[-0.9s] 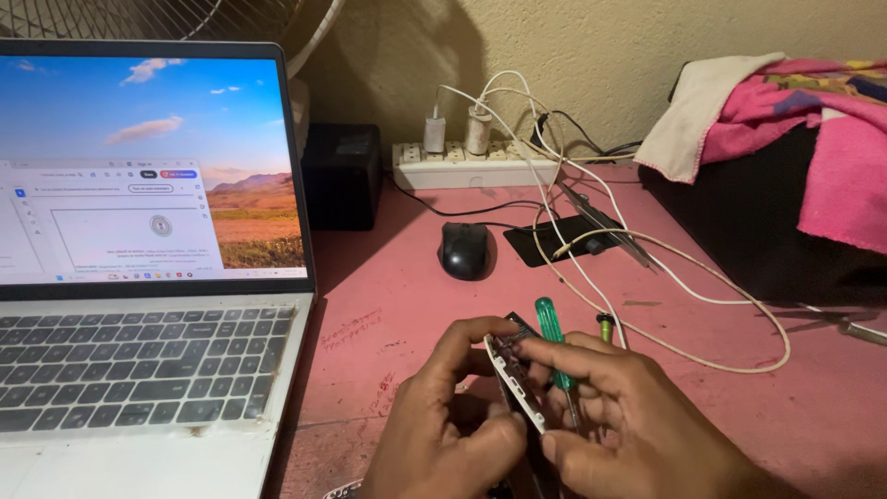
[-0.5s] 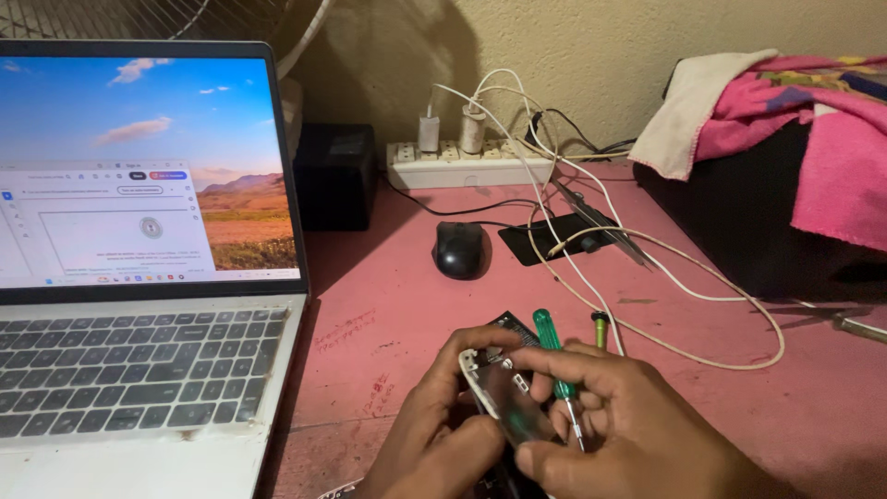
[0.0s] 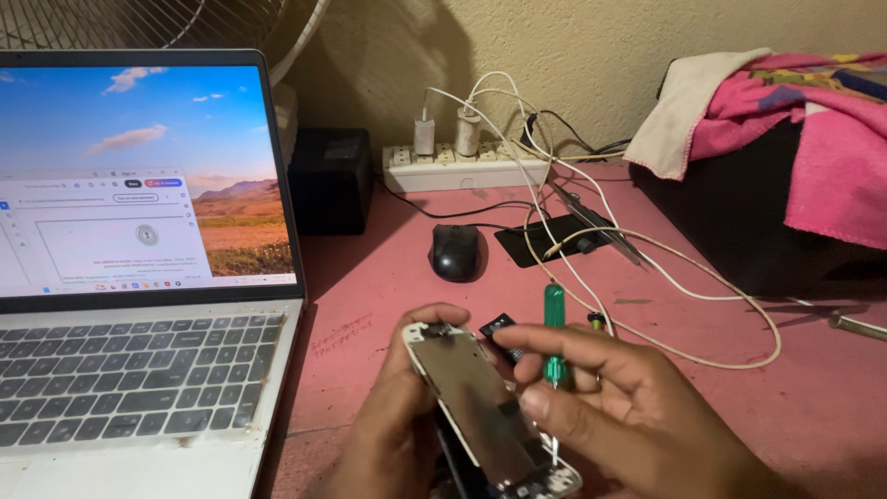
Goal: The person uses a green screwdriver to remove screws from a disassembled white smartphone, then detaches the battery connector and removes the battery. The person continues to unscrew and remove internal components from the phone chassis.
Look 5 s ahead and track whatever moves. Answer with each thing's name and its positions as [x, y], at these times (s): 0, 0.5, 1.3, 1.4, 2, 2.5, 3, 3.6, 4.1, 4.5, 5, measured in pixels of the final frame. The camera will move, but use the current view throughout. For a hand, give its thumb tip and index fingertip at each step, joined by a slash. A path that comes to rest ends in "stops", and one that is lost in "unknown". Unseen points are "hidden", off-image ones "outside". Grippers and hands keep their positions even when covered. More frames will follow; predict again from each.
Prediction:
white smartphone screen assembly: [480, 409] [441, 386] [451, 350] [450, 342] [459, 333] [459, 330] [461, 328] [464, 330] [469, 344] [464, 333] [465, 346]
green-handled screwdriver: [554, 358] [560, 352] [569, 466] [624, 377] [583, 353] [576, 357] [576, 358] [567, 361] [584, 321] [587, 327] [606, 302]
left hand: [433, 365]/[459, 313] [383, 337]/[417, 297] [405, 372]/[389, 259] [405, 365]/[383, 256] [421, 335]/[392, 253] [415, 324]/[397, 256] [413, 326]/[396, 256] [422, 335]/[394, 247] [459, 359]/[431, 301] [460, 361]/[426, 285] [444, 352]/[437, 285]
right hand: [540, 404]/[513, 351] [543, 458]/[522, 426] [564, 458]/[559, 427] [584, 405]/[571, 376] [563, 353]/[545, 349] [551, 361]/[528, 347] [546, 367]/[536, 350] [550, 373]/[528, 350] [551, 377]/[545, 352] [558, 400]/[546, 366] [567, 372]/[544, 335]

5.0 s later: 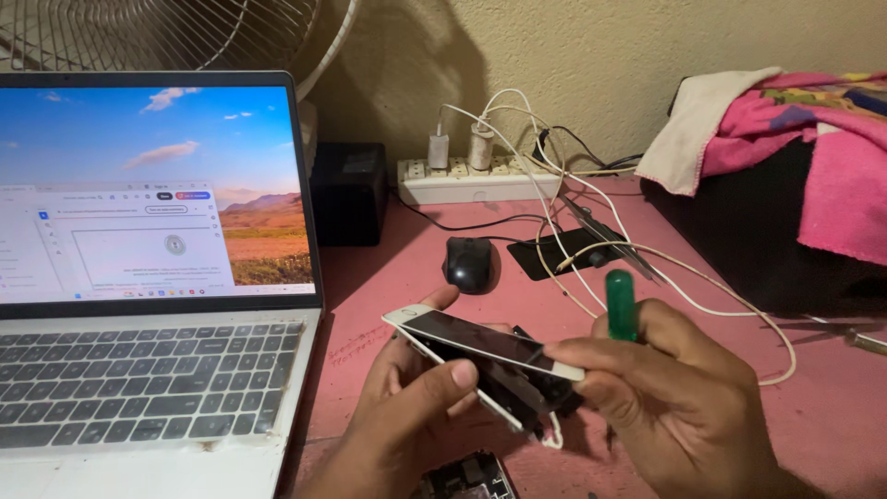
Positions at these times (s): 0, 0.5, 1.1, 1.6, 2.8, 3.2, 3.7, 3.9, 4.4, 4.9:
white smartphone screen assembly: [481, 358] [480, 372] [504, 364] [540, 385] [542, 385] [530, 377] [516, 377] [520, 388] [527, 378] [531, 384]
green-handled screwdriver: [621, 316] [636, 329] [694, 287] [700, 255] [659, 269] [622, 288] [600, 347] [578, 337] [587, 407] hidden
left hand: [460, 363]/[452, 297] [443, 389]/[448, 302] [465, 412]/[500, 366] [470, 411]/[535, 443] [479, 468]/[529, 474] [494, 458]/[537, 436] [502, 438]/[548, 436] [513, 461]/[559, 455] [524, 460]/[539, 473] [522, 453]/[544, 464]
right hand: [582, 385]/[559, 348] [575, 401]/[566, 349] [640, 348]/[626, 316] [680, 280]/[646, 287] [642, 270]/[613, 288] [686, 278]/[608, 298] [596, 334]/[572, 356] [559, 368]/[548, 385] [566, 352]/[551, 371] [565, 371]/[572, 375]

